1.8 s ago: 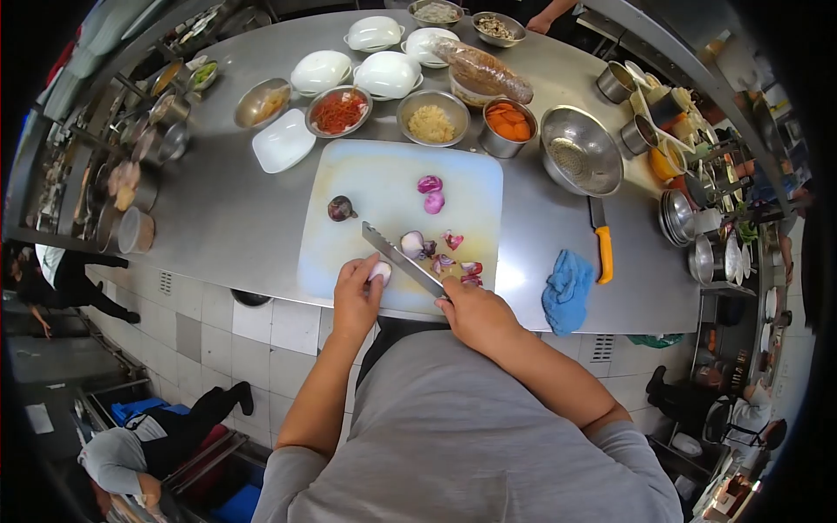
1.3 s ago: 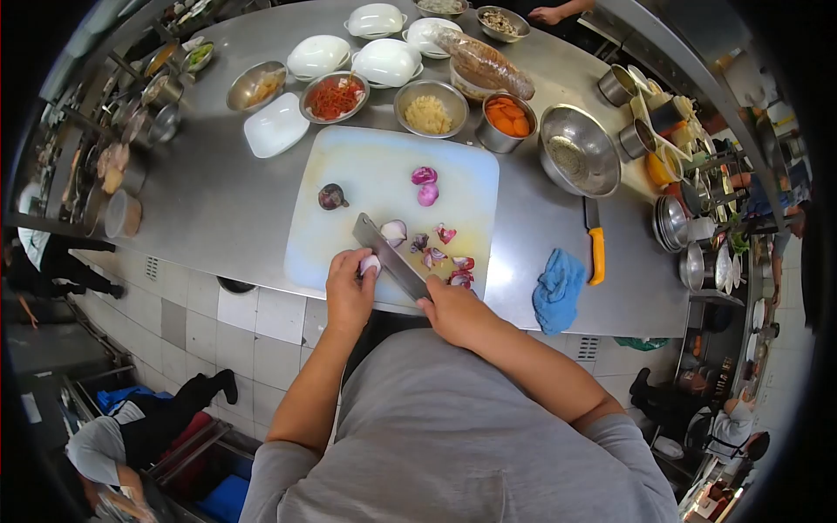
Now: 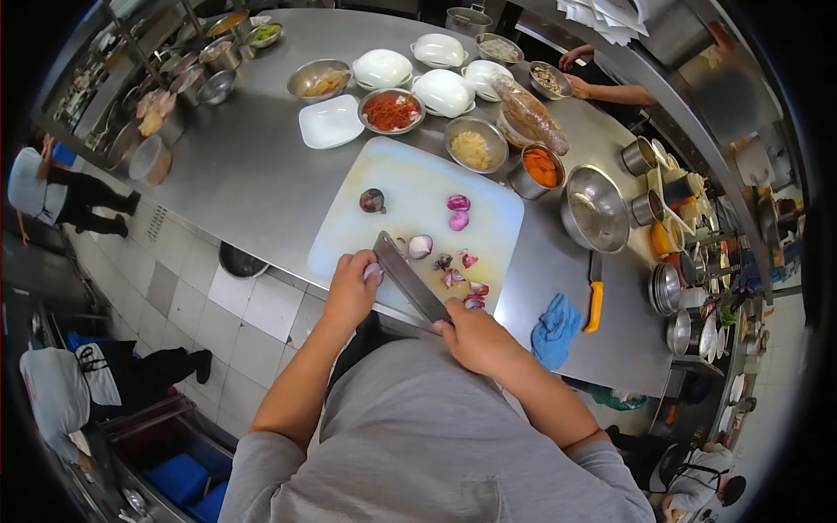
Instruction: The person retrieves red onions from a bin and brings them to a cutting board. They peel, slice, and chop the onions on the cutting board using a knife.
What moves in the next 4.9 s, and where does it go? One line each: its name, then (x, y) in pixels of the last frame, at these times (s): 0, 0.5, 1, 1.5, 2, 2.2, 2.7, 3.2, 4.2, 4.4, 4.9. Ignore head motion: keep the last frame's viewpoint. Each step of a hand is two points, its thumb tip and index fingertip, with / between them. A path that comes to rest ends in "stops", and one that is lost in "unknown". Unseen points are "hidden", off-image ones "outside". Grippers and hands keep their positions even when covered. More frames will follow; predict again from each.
steel cleaver with black handle: (412, 281) (391, 265) (453, 259) (513, 246) (492, 246) (490, 246) (496, 249) (504, 250) (482, 238) stops
red onion half: (373, 272) (373, 274) (418, 274) (479, 304) (471, 308) (467, 310) (461, 305) (463, 296) (465, 300) stops
left hand: (374, 271)/(373, 256) (374, 269)/(368, 256) (421, 271)/(415, 259) (478, 304)/(479, 287) (471, 308)/(470, 291) (466, 310)/(466, 293) (457, 301)/(464, 284) (465, 310)/(472, 280) (466, 316)/(470, 283) stops
right hand: (439, 321)/(453, 315) (414, 307)/(427, 301) (463, 321)/(477, 307) (500, 313)/(509, 299) (493, 312)/(504, 297) (487, 312)/(501, 295) (485, 311)/(498, 295) (485, 305)/(499, 290) (479, 300)/(493, 282) (482, 301)/(495, 284) (483, 305)/(496, 288)

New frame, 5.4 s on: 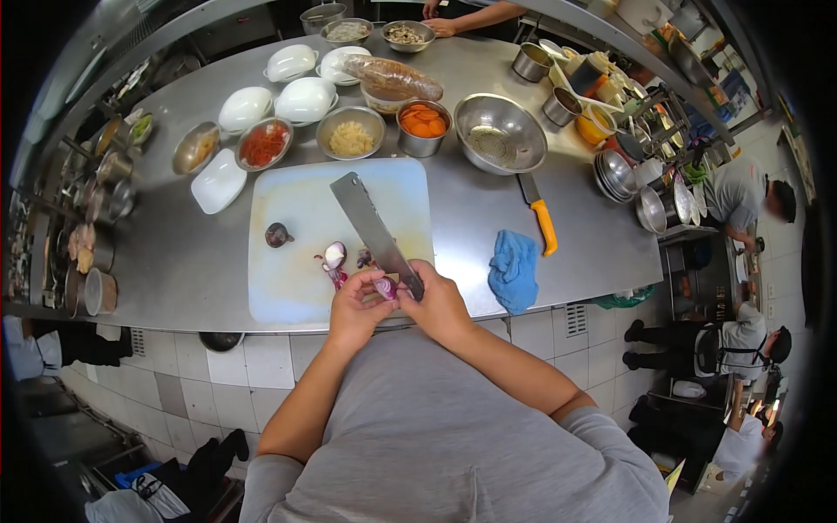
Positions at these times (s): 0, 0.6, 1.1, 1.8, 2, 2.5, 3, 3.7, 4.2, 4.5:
red onion half: (386, 288) (386, 292) (382, 290) (383, 293) (385, 295) (364, 283) (382, 288) (364, 274) (385, 278) (379, 285)
left hand: (394, 299)/(383, 272) (395, 305)/(385, 274) (391, 308)/(381, 273) (388, 304)/(383, 278) (388, 307)/(384, 278) (371, 295)/(371, 263) (385, 296)/(381, 267) (359, 280)/(358, 256) (383, 281)/(380, 261) (388, 290)/(385, 265)

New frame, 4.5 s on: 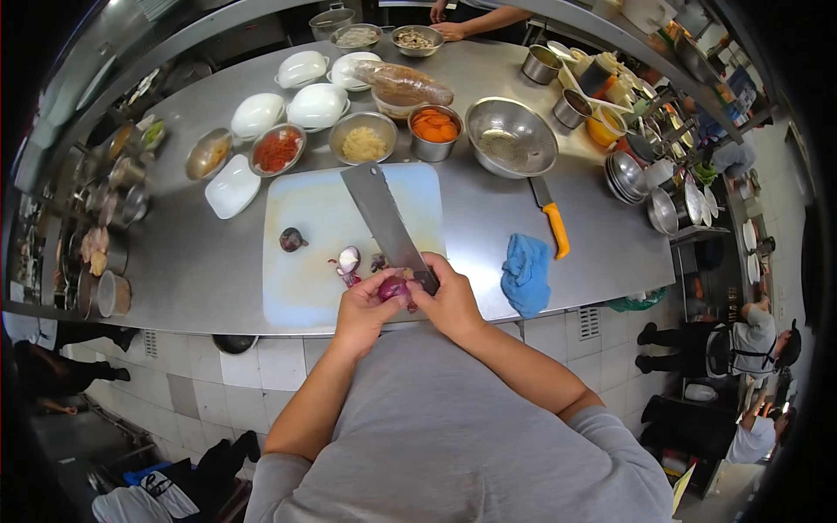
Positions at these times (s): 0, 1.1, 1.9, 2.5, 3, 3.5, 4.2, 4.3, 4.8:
steel cleaver with black handle: (386, 222) (387, 224) (386, 222) (385, 222) (420, 212) (434, 225) (386, 285) (374, 301) (370, 292)
red onion half: (392, 289) (394, 290) (392, 291) (395, 287) (358, 235) (338, 210) stops
red onion half: (349, 259) (349, 259) (349, 259) (349, 259) (349, 259) (349, 259) (293, 259) (292, 271) (325, 299)
left hand: (401, 294)/(399, 268) (398, 296)/(390, 271) (396, 295)/(390, 271) (395, 292)/(396, 268) (352, 250)/(349, 235) (342, 231)/(331, 213) (284, 259)/(282, 247) (282, 269)/(281, 258) (328, 304)/(322, 290)
right hand: (406, 286)/(414, 260) (403, 291)/(410, 264) (405, 286)/(406, 265) (408, 280)/(408, 261) (425, 269)/(428, 254) (443, 273)/(446, 260) (428, 309)/(425, 299) (418, 318)/(414, 307) (410, 321)/(413, 308)

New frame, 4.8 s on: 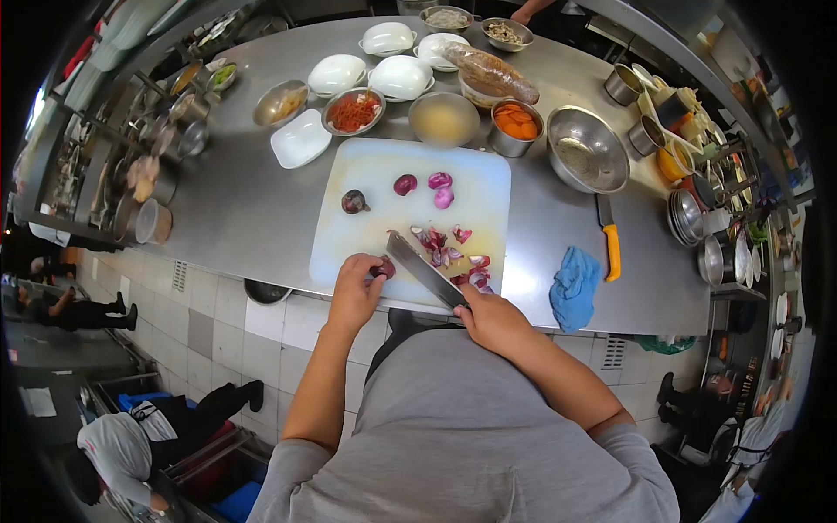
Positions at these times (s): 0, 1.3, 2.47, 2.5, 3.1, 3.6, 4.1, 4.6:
steel cleaver with black handle: (426, 271) (421, 264) (397, 267) (398, 266) (450, 214) (447, 211) (439, 216) (440, 214)
red onion half: (382, 268) (373, 264) (373, 278) (373, 279) (447, 276) (449, 272) (445, 276) (447, 280)
left hand: (380, 274)/(377, 258) (382, 270)/(376, 250) (374, 278)/(368, 259) (375, 280)/(370, 262) (438, 277)/(441, 258) (446, 276)/(449, 257) stops
right hand: (460, 308)/(465, 296) (452, 297)/(463, 288) (429, 299)/(441, 291) (430, 298)/(441, 291) (464, 280)/(472, 264) stops

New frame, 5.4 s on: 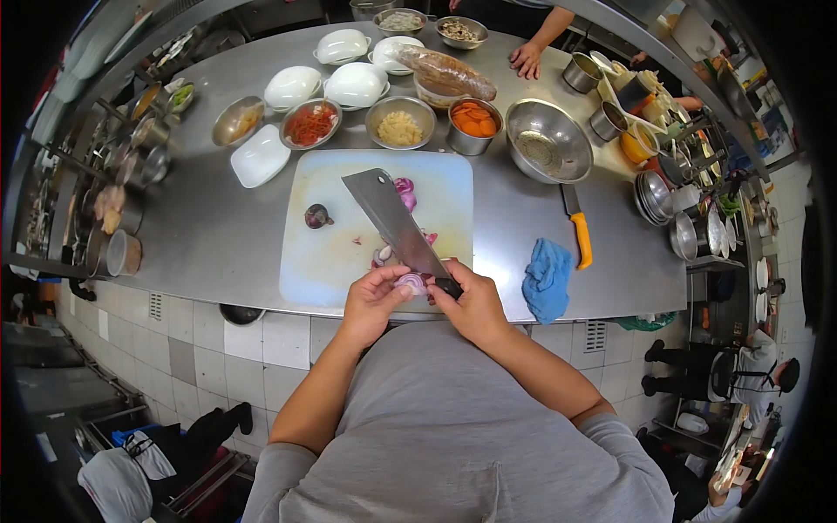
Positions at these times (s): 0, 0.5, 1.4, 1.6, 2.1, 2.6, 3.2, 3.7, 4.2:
steel cleaver with black handle: (395, 226) (390, 228) (400, 226) (411, 221) (416, 219) (384, 232) (374, 234) (382, 224) (415, 206)
red onion half: (411, 285) (406, 287) (411, 291) (407, 298) (395, 297) (404, 286) (406, 286) (408, 284) (387, 258)
left hand: (407, 285)/(408, 267) (405, 289)/(404, 271) (412, 298)/(410, 274) (406, 305)/(412, 277) (398, 294)/(404, 264) (407, 289)/(413, 271) (403, 278)/(411, 272) (406, 279)/(416, 266) (377, 259)/(387, 245)
right hand: (432, 287)/(434, 266) (427, 288)/(431, 267) (431, 286)/(435, 262) (436, 284)/(441, 262) (439, 279)/(441, 259) (421, 286)/(422, 262) (419, 280)/(421, 263) (422, 275)/(425, 254) (439, 260)/(443, 243)

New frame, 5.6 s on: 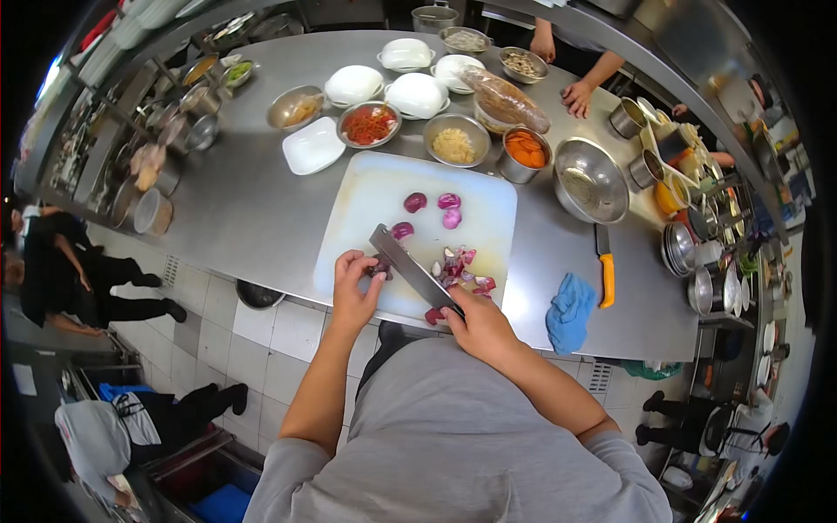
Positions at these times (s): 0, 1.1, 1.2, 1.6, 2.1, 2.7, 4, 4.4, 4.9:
steel cleaver with black handle: (413, 271) (374, 262) (372, 260) (393, 258) (391, 277) (378, 271) (374, 272) (414, 233) (456, 226)
dark-skinned red onion: (378, 265) (372, 264) (374, 263) (367, 286) (362, 278) (361, 286) (349, 280) (398, 283) (449, 291)
left hand: (379, 274)/(373, 258) (374, 272)/(368, 262) (377, 273)/(369, 263) (368, 289)/(363, 271) (366, 275)/(359, 262) (358, 293)/(354, 280) (350, 275)/(341, 265) (398, 284)/(391, 269) (450, 295)/(444, 277)
right hand: (446, 310)/(450, 298) (407, 299)/(418, 290) (406, 296)/(416, 289) (419, 291)/(430, 283) (425, 312)/(436, 301) (411, 302)/(421, 293) (403, 305)/(416, 295) (436, 296)/(446, 278) (469, 290)/(479, 277)

